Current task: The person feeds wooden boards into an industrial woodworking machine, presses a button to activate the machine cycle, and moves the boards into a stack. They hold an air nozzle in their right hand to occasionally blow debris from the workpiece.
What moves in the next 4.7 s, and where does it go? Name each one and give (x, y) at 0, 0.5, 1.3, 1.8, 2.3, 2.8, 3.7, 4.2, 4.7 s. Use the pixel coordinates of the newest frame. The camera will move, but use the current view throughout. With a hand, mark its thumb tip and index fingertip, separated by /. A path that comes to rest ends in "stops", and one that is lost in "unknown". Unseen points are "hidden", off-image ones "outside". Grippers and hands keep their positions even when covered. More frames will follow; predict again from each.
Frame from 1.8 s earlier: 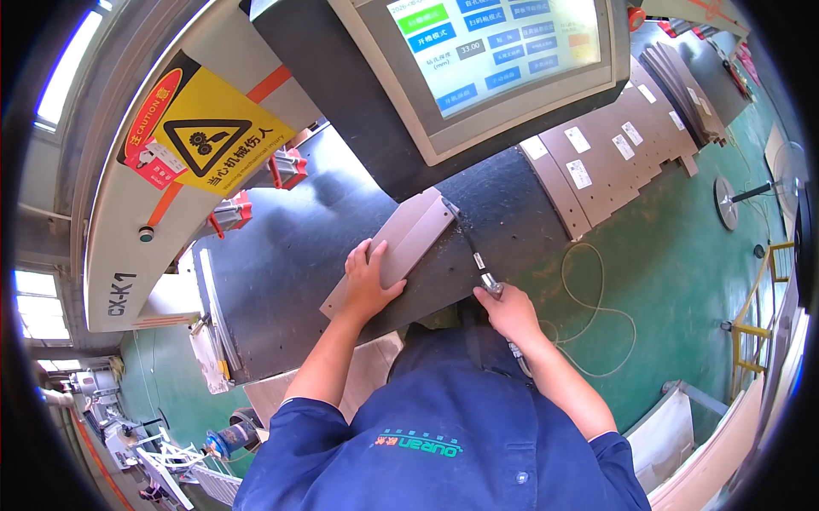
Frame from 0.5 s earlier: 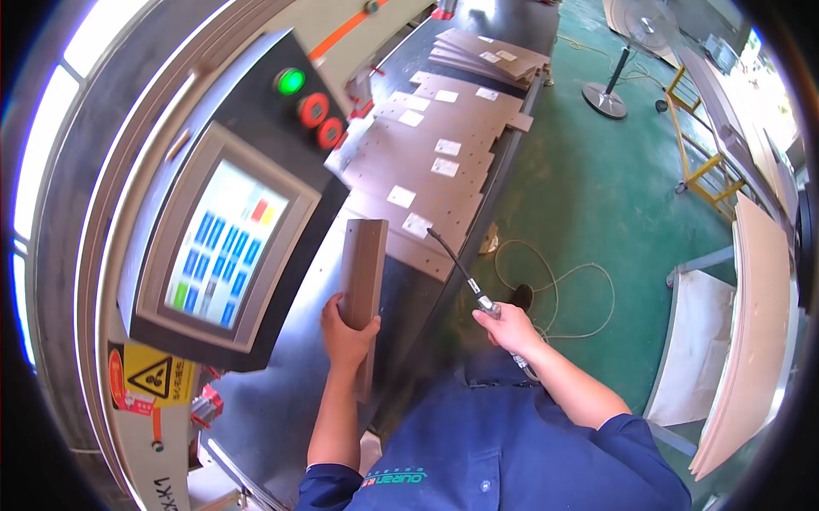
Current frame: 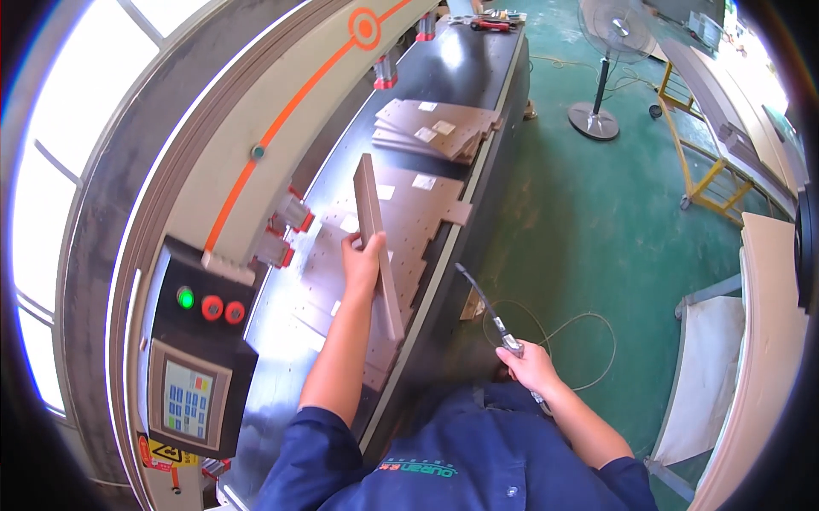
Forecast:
air blow gun with black nozzle: (500, 327) (570, 300) (558, 234) (559, 271) (531, 299) (414, 387) (410, 393) (366, 408) (340, 427)
grey-brown drilled board: (376, 243) (419, 141) (417, 119) (417, 119) (417, 119) (417, 119) (417, 119) (417, 119) hidden
grey-brown drilled board with white labels: (320, 324) (320, 324) (320, 324) (331, 336) (321, 349) (292, 429) (286, 450) (266, 462) (257, 458)
left hand: (383, 235)/(360, 235) (419, 123)/(385, 142) (397, 173)/(377, 182) (370, 339)/(345, 345) (350, 350)/(333, 347) (313, 407)/(299, 415) (324, 431)/(301, 437) (296, 444)/(278, 449) (286, 433)/(270, 437)
right hand: (498, 350)/(508, 360) (562, 317)/(565, 333) (560, 250)/(569, 260) (566, 287)/(576, 295) (543, 318)/(555, 323) (426, 401)/(442, 398) (425, 403)/(441, 392) (380, 418)/(394, 407) (350, 439)/(364, 431)

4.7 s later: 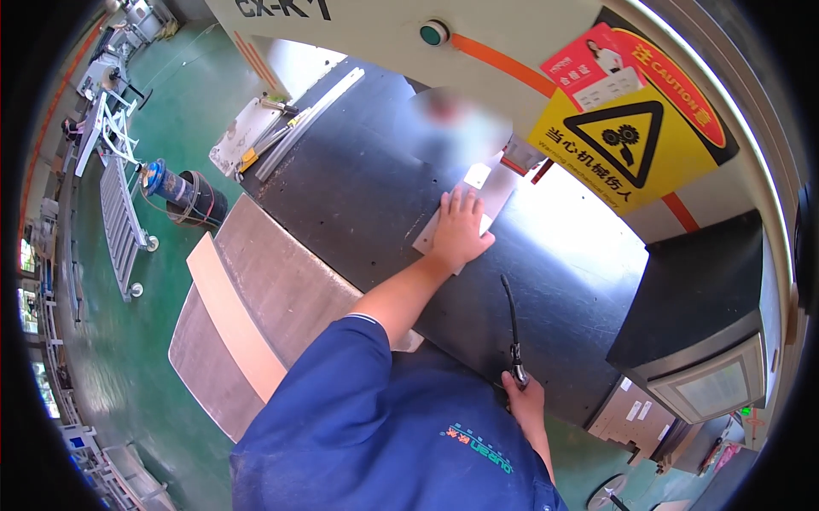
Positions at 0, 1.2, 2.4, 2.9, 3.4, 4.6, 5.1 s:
air blow gun with black nozzle: (516, 354) (499, 356) (497, 355) (499, 355) (497, 356) hidden (491, 357)
grey-brown drilled board with white labels: (471, 208) (489, 208) (487, 211) (486, 210) stops
left hand: (487, 232)/(478, 200) (496, 231)/(490, 196) (497, 198)/(489, 173) (483, 233)/(484, 198) (478, 226)/(481, 197) (494, 228)/(493, 193) (492, 228)/(493, 194)
right hand: (505, 372)/(510, 386) (486, 374)/(489, 388) stops

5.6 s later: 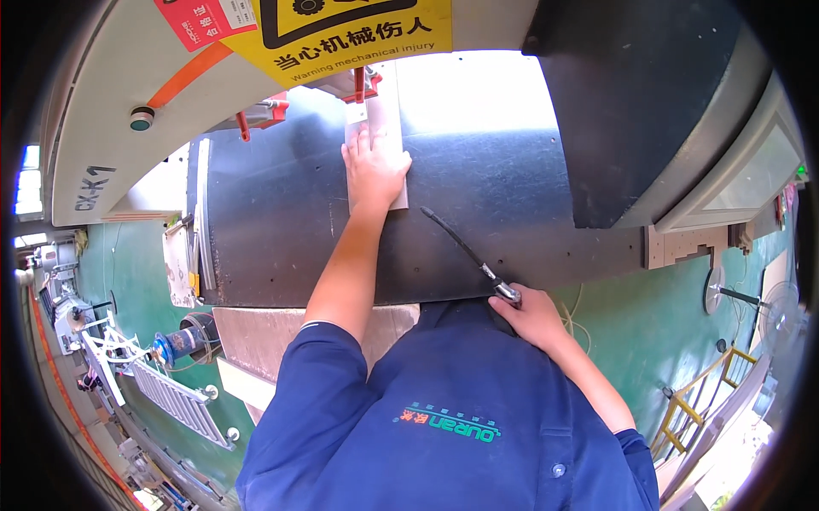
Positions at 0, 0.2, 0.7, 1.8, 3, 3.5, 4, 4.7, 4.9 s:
air blow gun with black nozzle: (489, 273) (488, 274) (494, 270) (498, 271) (471, 288) (501, 279) (498, 284) (548, 254) (554, 249)
long light tan wooden board: (247, 387) (247, 387) (247, 387) (247, 387) (304, 400) (305, 376) hidden hidden hidden
left hand: (404, 154)/(379, 126) (399, 145)/(375, 120) (377, 142)/(363, 125) (217, 122)/(159, 116) (283, 375)/(263, 401) (311, 360)/(268, 374) unknown
right hand: (494, 299)/(510, 307) (493, 301)/(510, 308) (496, 297)/(512, 304) (499, 297)/(513, 300) (480, 312)/(496, 307) (510, 305)/(520, 297) (512, 309)/(520, 299) (553, 285)/(554, 281) (556, 281)/(559, 279)

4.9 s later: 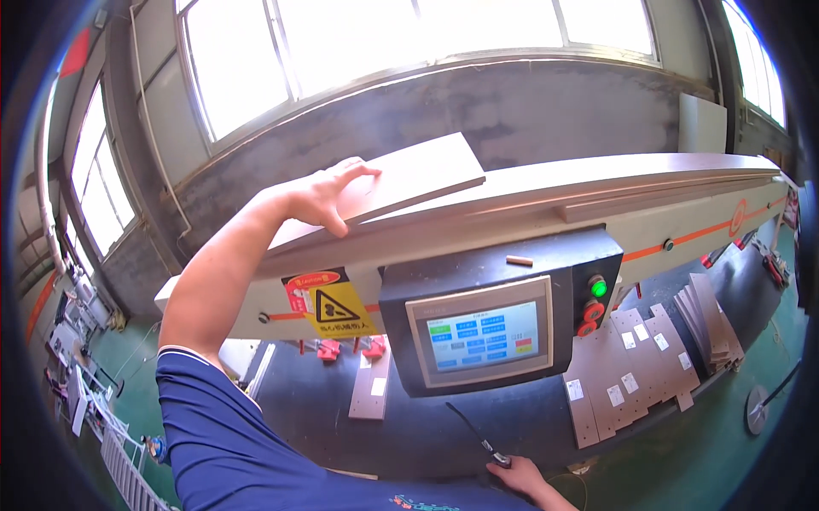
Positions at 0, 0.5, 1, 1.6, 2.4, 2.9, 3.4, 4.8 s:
long light tan wooden board: (377, 188) (381, 203) (384, 199) (358, 205) (382, 191) (382, 191) hidden hidden
left hand: (337, 230)/(377, 174) (340, 235)/(387, 190) (345, 230)/(385, 189) (367, 213)/(363, 181) (387, 414)/(369, 403) (390, 410)/(369, 396) (388, 403)/(361, 389) (395, 408)/(387, 389)

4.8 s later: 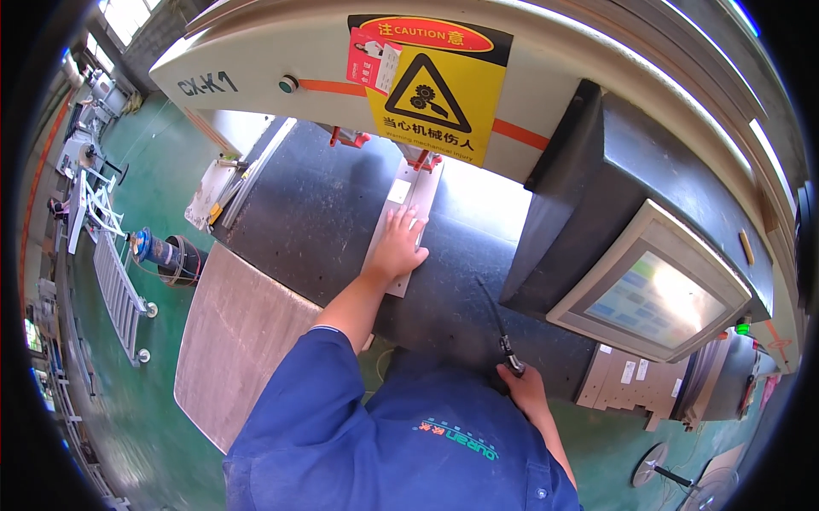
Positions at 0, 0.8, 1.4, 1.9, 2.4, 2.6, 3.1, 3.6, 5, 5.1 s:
left hand: (423, 248)/(423, 220) (431, 216)/(431, 190) (421, 226)/(406, 195) (422, 222)/(409, 193) (417, 221)/(406, 193) (415, 223)/(403, 196) (399, 203)/(389, 179) (421, 230)/(405, 196) unknown

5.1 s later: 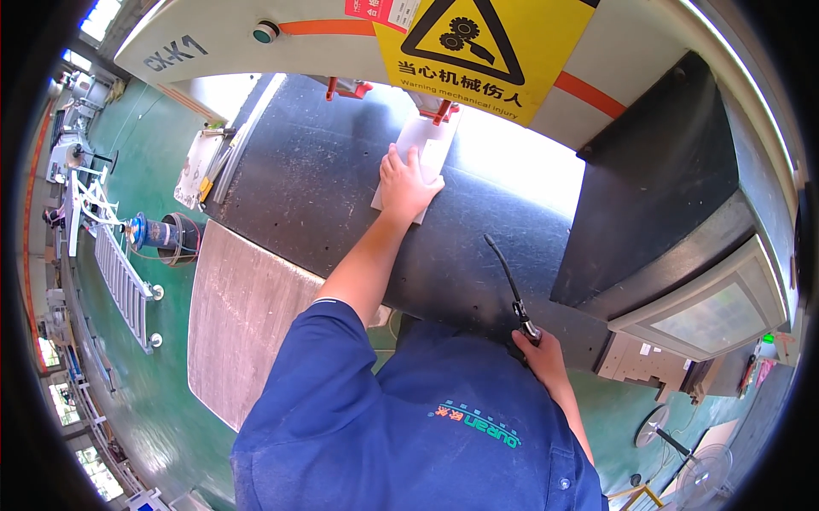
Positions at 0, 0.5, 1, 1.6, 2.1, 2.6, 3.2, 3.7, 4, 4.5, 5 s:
left hand: (438, 178)/(410, 145) (435, 176)/(407, 144) (410, 149)/(393, 132) (437, 161)/(413, 134) (436, 162)/(413, 136) (438, 161)/(415, 136) (438, 162)/(420, 135) (433, 169)/(424, 141) (435, 166)/(426, 139) (428, 164)/(420, 141) (438, 167)/(427, 143)

